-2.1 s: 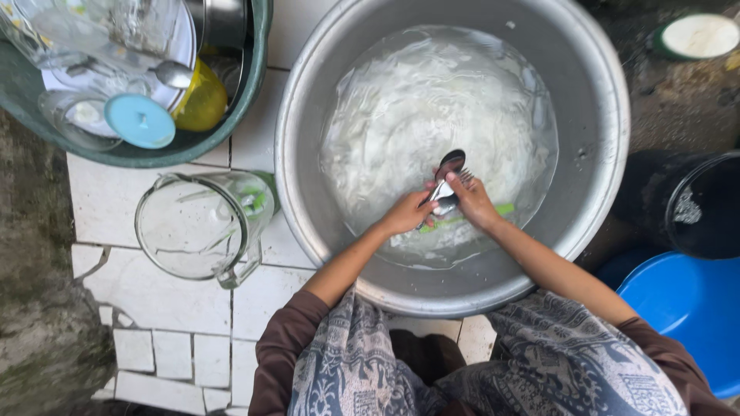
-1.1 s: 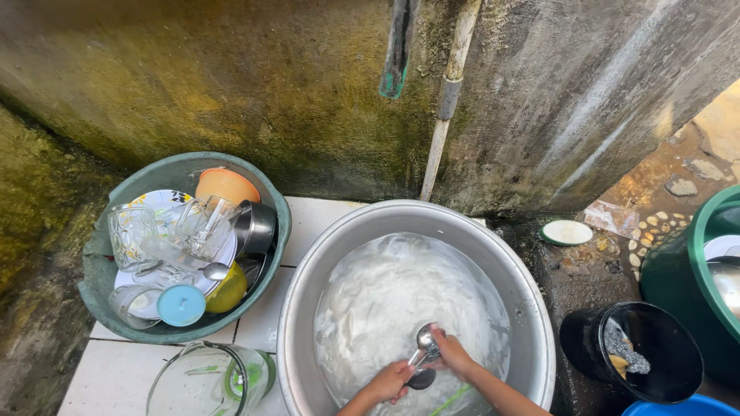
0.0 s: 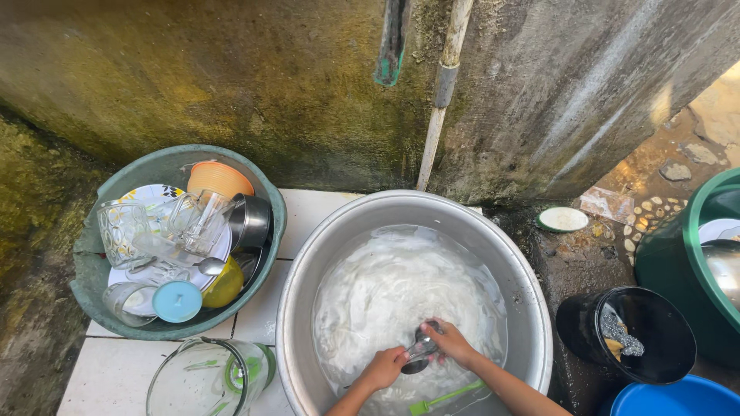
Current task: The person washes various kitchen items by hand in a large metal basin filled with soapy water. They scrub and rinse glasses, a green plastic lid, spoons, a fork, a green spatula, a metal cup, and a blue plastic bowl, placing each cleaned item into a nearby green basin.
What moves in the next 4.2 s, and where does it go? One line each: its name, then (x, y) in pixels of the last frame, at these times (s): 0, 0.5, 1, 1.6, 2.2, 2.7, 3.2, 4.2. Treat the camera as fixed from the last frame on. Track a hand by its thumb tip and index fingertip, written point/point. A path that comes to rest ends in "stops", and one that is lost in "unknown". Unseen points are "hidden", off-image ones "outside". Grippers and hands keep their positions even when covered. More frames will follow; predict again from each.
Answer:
bunch of metal spoons and fork: (421, 349) (422, 352) (427, 347) (422, 346) (426, 339) stops
left hand: (410, 353)/(406, 358) (407, 352)/(410, 363) (415, 369)/(413, 372) (400, 338)/(402, 362) (408, 352)/(412, 345) (392, 337)/(400, 336) (406, 356)/(402, 365) (409, 363)/(410, 371)
right hand: (425, 329)/(424, 332) (429, 329)/(424, 323) (432, 325)/(427, 332) (423, 333)/(423, 331) (435, 321)/(428, 317) (433, 322)/(423, 315) (432, 324)/(429, 319) (433, 323)/(433, 315)

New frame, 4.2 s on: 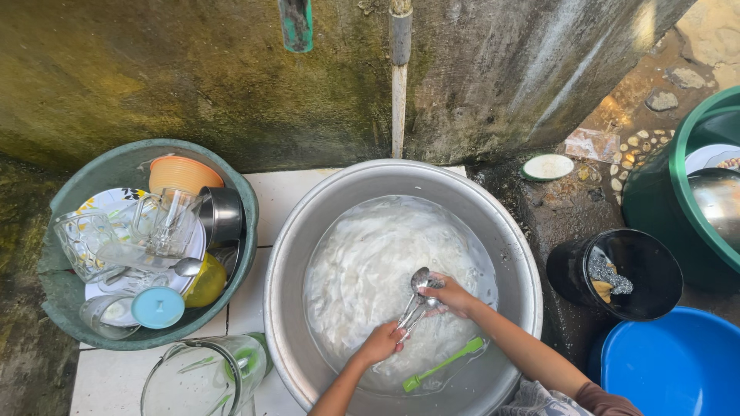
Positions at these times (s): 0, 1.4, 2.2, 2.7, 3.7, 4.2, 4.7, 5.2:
bunch of metal spoons and fork: (417, 299) (444, 309) outside outside hidden hidden hidden hidden
small green spatula: (444, 364) (444, 364) (444, 364) (444, 364) (444, 364) (392, 392) (395, 343) (439, 263)
left hand: (403, 329)/(405, 336) (410, 334)/(409, 317) (393, 293)/(396, 296) (464, 305)/(466, 305) (444, 347)/(424, 326) (438, 391)/(417, 383) (412, 324)/(411, 323) (434, 263)/(430, 267)
right hand: (422, 288)/(421, 280) (448, 286)/(448, 274) outside outside (560, 232)/(557, 231) (415, 353)/(412, 344) (406, 321)/(401, 323) (438, 271)/(433, 268)

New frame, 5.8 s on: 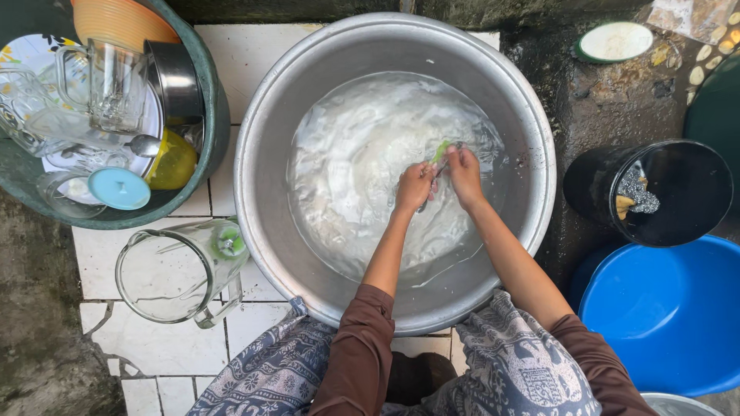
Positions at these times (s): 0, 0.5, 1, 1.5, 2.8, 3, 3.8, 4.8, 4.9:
single metal spoon: (430, 188) (456, 171) (455, 155) hidden outside hidden hidden hidden hidden
small green spatula: (438, 156) (453, 156) (423, 146) (420, 144) outside outside outside hidden hidden
left hand: (435, 168)/(437, 174) (434, 188)/(438, 192) (424, 177)/(422, 197) (429, 166)/(439, 152) (565, 120)/(596, 78) (563, 124)/(590, 86) (435, 144)/(455, 96) (106, 103)/(63, 76) (106, 105)/(65, 75)
right hand: (451, 147)/(444, 151) (473, 140)/(455, 139) (426, 167)/(416, 161) (437, 162)/(431, 149) outside outside (603, 113)/(604, 76) (174, 154)/(139, 149) (178, 156)/(147, 155)

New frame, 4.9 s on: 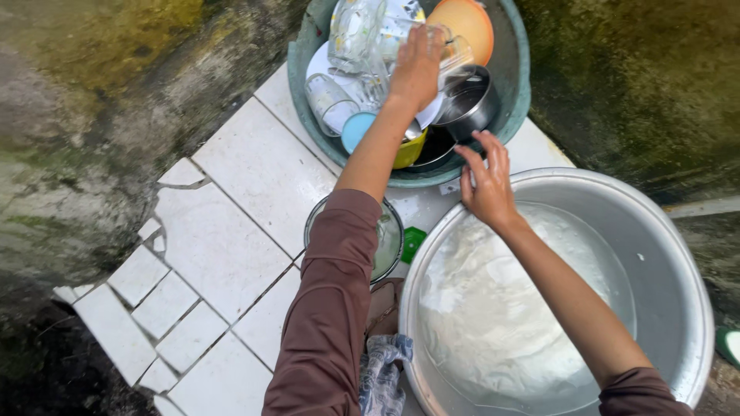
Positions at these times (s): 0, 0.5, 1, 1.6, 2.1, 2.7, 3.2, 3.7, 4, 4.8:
clear glass mug: (451, 55) (485, 57) (542, 279) (528, 308) (521, 300) (498, 329) (501, 302) (513, 328) (525, 325) (513, 301)
left hand: (427, 68)/(435, 26) (495, 40)/(469, 67) (550, 248)/(537, 265) (509, 294)/(509, 298) (531, 340)/(519, 326) (534, 327)/(516, 322) (525, 288)/(519, 285) (489, 316)/(502, 311) (501, 312)/(513, 307) (535, 282)/(528, 291)
right hand: (469, 168)/(458, 148) (480, 168)/(492, 138) (560, 286)/(597, 252) (527, 320)/(568, 298) (557, 356)/(546, 333) (477, 344)/(473, 327) (533, 313)/(525, 313) (522, 359)/(531, 352) (526, 348)/(535, 341) (570, 305)/(552, 323)

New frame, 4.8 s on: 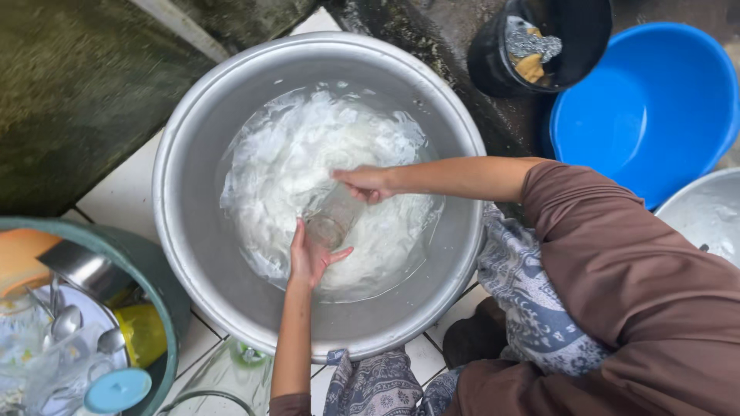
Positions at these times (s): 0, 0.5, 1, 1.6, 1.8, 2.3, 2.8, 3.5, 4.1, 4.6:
clear glass mug: (334, 216) (349, 228) (355, 235) (585, 112) (709, 163) (629, 223) (597, 195) hidden hidden hidden
left hand: (299, 220)/(319, 210) (332, 204)/(354, 190) (341, 215)/(357, 196) (555, 88)/(548, 76) (610, 105)/(601, 102) (577, 106)/(570, 107) (562, 128)/(554, 129) (434, 119)/(425, 109) (134, 286)/(100, 272) (97, 374)/(40, 400)
right hand: (332, 172)/(352, 188) (361, 187)/(364, 214) (357, 193)/(350, 223) (633, 125)/(603, 120) (729, 177)/(704, 170) (639, 225)/(627, 225) (609, 191)/(612, 191) (661, 175)/(674, 167) (307, 266)/(307, 282) (151, 380)/(111, 403)

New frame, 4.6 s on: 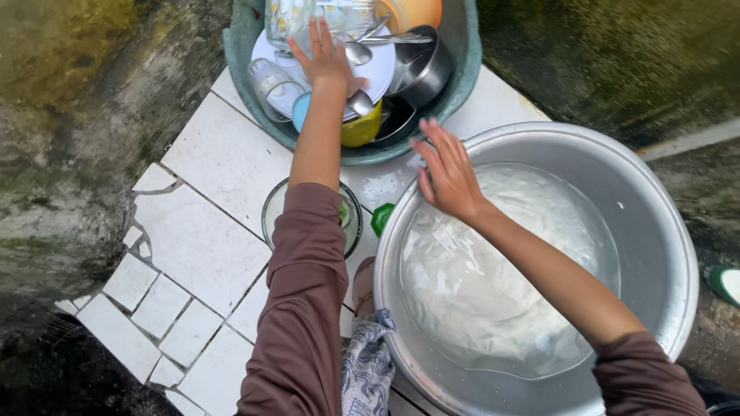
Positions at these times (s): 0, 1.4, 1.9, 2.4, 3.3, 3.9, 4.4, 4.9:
ribbed clear glass mug: (347, 16) (475, 240) hidden hidden (514, 205) stops
small clear drinking glass: hidden hidden (301, 35) (512, 272) (535, 279) (553, 279) (521, 291) (508, 290)
clear glass tumbler: (275, 88) (275, 88) (275, 88) (275, 88) (275, 88) (275, 88) (275, 88) (338, 92)
left hand: (365, 85)/(338, 39) (332, 66)/(307, 19) (357, 70)/(357, 20) (528, 285)/(576, 224) (491, 280)/(522, 254) (572, 269)/(566, 262) (519, 274)/(526, 259) unknown
right hand: (423, 167)/(416, 143) (466, 230)/(464, 232) (479, 201)/(484, 180) (528, 289)/(526, 277) (532, 309)/(531, 284) (588, 272)/(566, 284) (557, 275)/(538, 284) (521, 278)/(518, 286)

